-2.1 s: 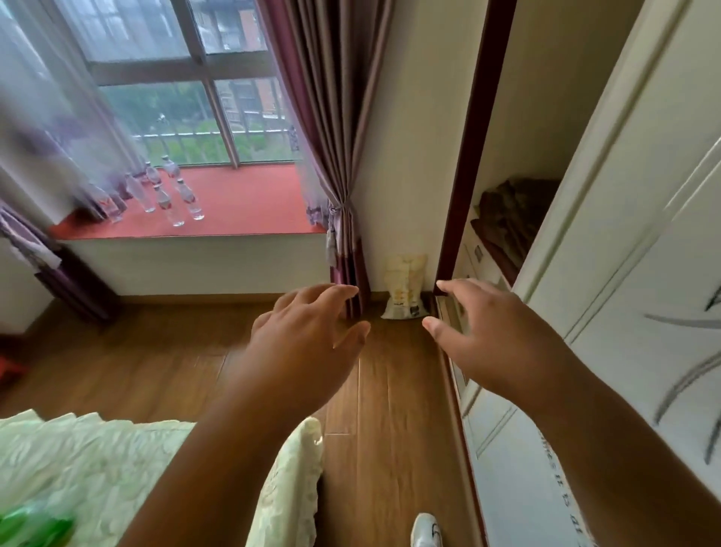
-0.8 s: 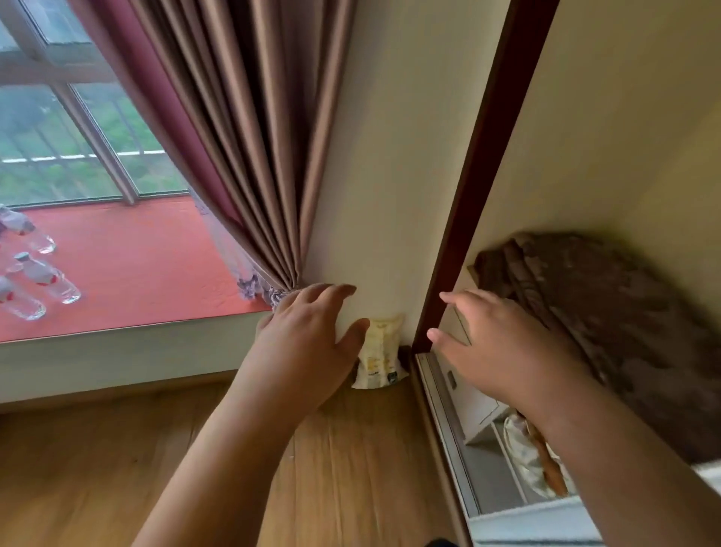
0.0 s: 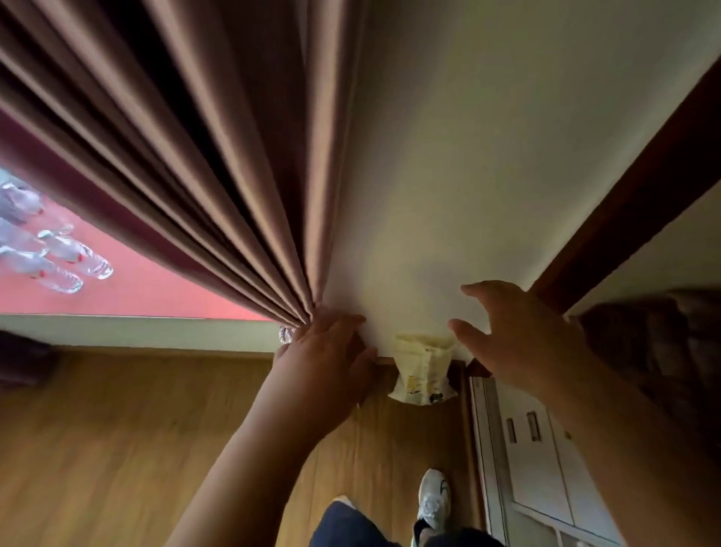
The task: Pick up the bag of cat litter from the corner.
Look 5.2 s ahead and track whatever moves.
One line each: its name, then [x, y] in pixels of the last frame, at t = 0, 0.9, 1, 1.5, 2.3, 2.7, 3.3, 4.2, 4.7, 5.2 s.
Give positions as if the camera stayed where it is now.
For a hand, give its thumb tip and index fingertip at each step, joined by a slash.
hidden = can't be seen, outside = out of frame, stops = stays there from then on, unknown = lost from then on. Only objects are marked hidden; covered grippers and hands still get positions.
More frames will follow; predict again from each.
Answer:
pale yellow cat litter bag: [422, 370] [422, 370] [422, 370] [417, 371] [421, 393] [438, 383] [461, 286] [569, 416] outside outside
left hand: [372, 347]/[365, 311] [394, 352]/[394, 339] [396, 352]/[394, 341] [401, 360]/[403, 341] [411, 395]/[410, 380] [420, 358]/[417, 350] [453, 152]/[453, 149] outside unknown
right hand: [451, 314]/[463, 275] [426, 362]/[430, 336] [426, 364]/[428, 339] [425, 366]/[425, 364] [429, 380]/[429, 382] [442, 353]/[441, 352] [506, 159]/[509, 165] outside unknown

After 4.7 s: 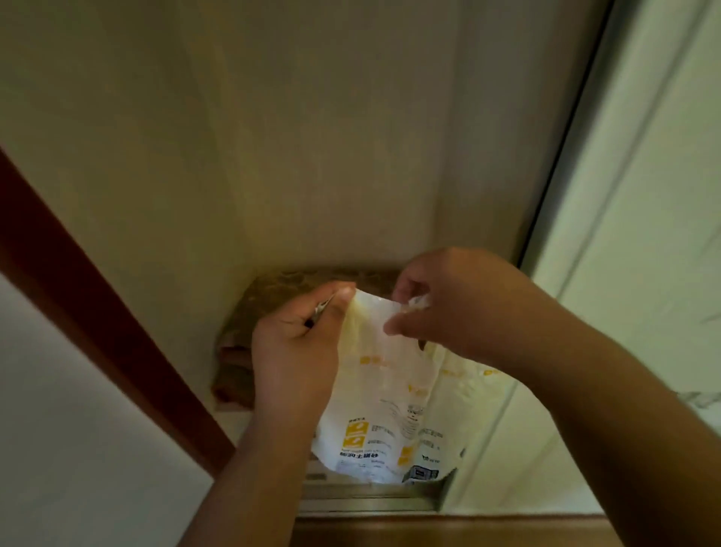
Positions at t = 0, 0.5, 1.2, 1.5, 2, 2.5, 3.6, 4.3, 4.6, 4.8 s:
pale yellow cat litter bag: [399, 395] [481, 359] outside outside outside outside outside outside outside outside
left hand: [343, 293]/[352, 281] [474, 264]/[483, 258] outside outside outside outside outside outside outside outside
right hand: [379, 327]/[398, 311] [507, 295]/[516, 293] outside outside outside outside outside outside outside outside

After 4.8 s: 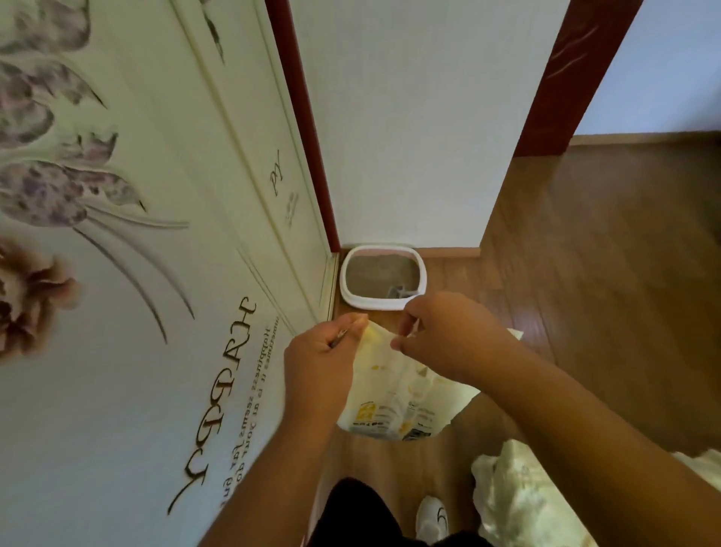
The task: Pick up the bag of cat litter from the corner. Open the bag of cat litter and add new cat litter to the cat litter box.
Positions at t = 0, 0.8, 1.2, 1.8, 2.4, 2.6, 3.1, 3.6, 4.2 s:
pale yellow cat litter bag: [400, 389] [401, 237] [414, 255] [412, 275] [408, 293] [407, 292] [413, 291] [416, 295] [420, 296]
left hand: [360, 318]/[365, 314] [387, 203]/[391, 203] [398, 232]/[399, 233] [402, 267]/[401, 268] [399, 284]/[400, 284] [398, 279]/[400, 282] [406, 274]/[407, 274] [412, 277]/[418, 266] [416, 282]/[424, 277]
right hand: [389, 338]/[398, 336] [407, 206]/[413, 212] [419, 236]/[419, 244] [420, 273]/[419, 271] [417, 291]/[415, 287] [416, 285]/[412, 282] [430, 284]/[431, 266] [433, 285]/[432, 281] [431, 281]/[431, 269]

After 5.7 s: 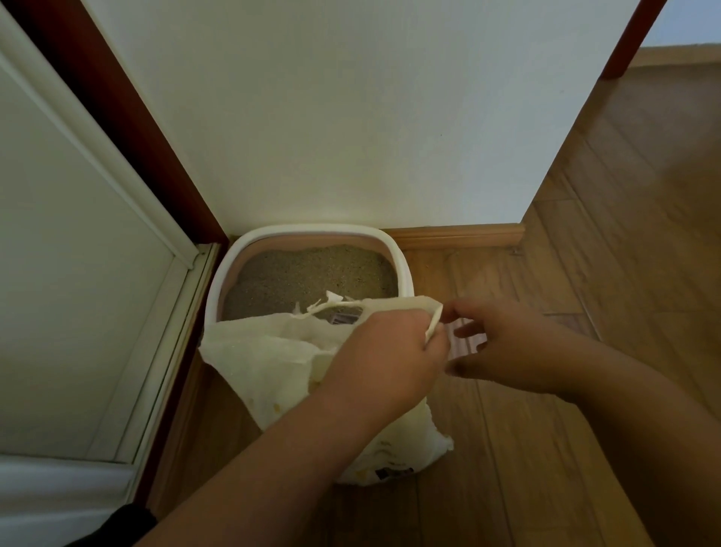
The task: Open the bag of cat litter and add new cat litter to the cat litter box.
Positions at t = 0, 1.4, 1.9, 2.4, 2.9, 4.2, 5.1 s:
pale yellow cat litter bag: [355, 412] [340, 306] [356, 285] [380, 290] [379, 298] [361, 290] [358, 285]
left hand: [444, 319]/[429, 357] [337, 120]/[311, 185] [297, 107]/[285, 170] [307, 161]/[301, 190] [270, 191]/[283, 204] [225, 216]/[221, 221] [223, 226]/[220, 231]
right hand: [443, 368]/[424, 311] [387, 372]/[390, 348] [456, 311]/[448, 311] [476, 301]/[467, 307] [468, 289]/[467, 300] [421, 241]/[424, 240] [404, 228]/[395, 224]

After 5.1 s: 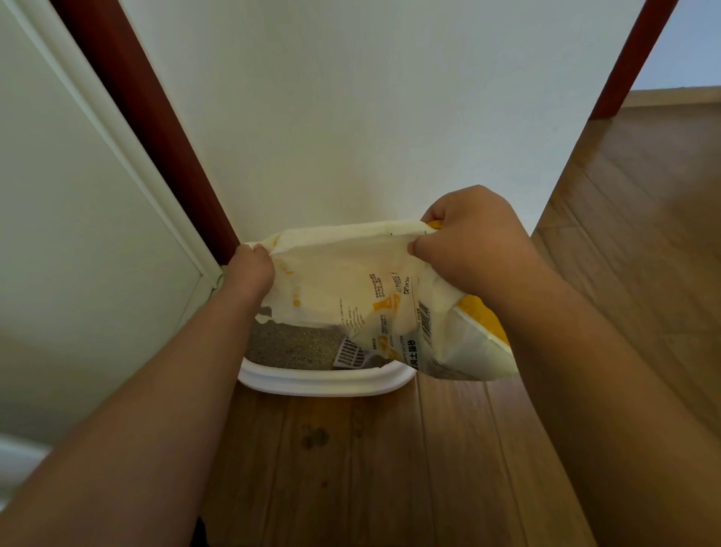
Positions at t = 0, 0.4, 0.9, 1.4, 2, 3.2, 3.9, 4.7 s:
pale yellow cat litter bag: [377, 295] [370, 297] [372, 307] [388, 310] [395, 310] [393, 315] [390, 322] [399, 354]
left hand: [255, 244]/[250, 249] [251, 249]/[246, 254] [249, 252]/[242, 256] [274, 256]/[274, 262] [282, 251]/[281, 258] [325, 212]/[329, 234] [349, 191]/[344, 225] [402, 222]/[381, 251]
right hand: [422, 240]/[414, 235] [414, 241]/[404, 237] [414, 253]/[406, 248] [430, 256]/[424, 247] [450, 261]/[441, 254] [444, 309]/[453, 307] [479, 314]/[473, 309] [395, 266]/[403, 282]

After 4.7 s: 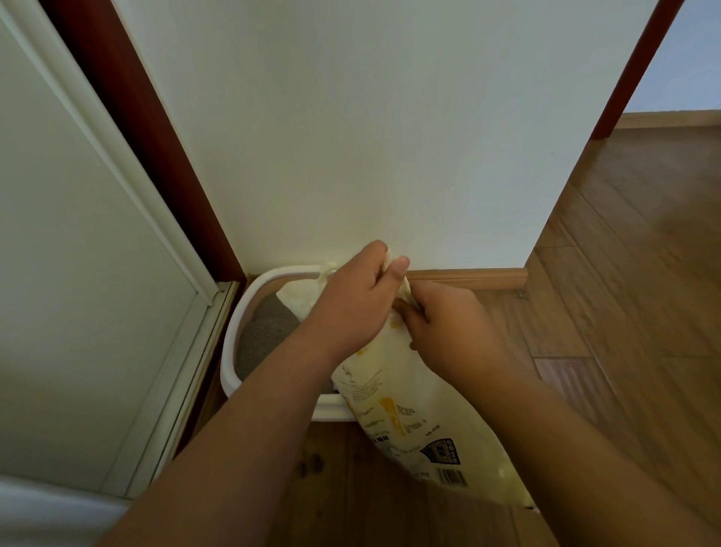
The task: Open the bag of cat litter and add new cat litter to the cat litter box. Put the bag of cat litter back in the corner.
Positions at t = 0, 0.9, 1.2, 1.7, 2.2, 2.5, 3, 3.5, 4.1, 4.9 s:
pale yellow cat litter bag: [400, 389] [423, 379] [435, 389] [455, 391] [467, 392] [476, 390] [481, 386] [489, 390] [508, 321] [474, 269]
left hand: [403, 254]/[382, 282] [310, 317]/[303, 302] [341, 321]/[325, 328] [376, 327]/[367, 298] [383, 328]/[370, 318] [412, 351]/[405, 329] [424, 383]/[424, 369] [453, 388]/[444, 371] [460, 325]/[456, 323] [425, 262]/[426, 265]
right hand: [395, 297]/[404, 314] [454, 288]/[452, 306] [470, 306]/[463, 316] [476, 332]/[490, 325] [544, 313]/[541, 319] [540, 320]/[529, 315] [527, 369]/[532, 358] [534, 394]/[532, 386] [564, 318]/[562, 313] [528, 269]/[529, 272]

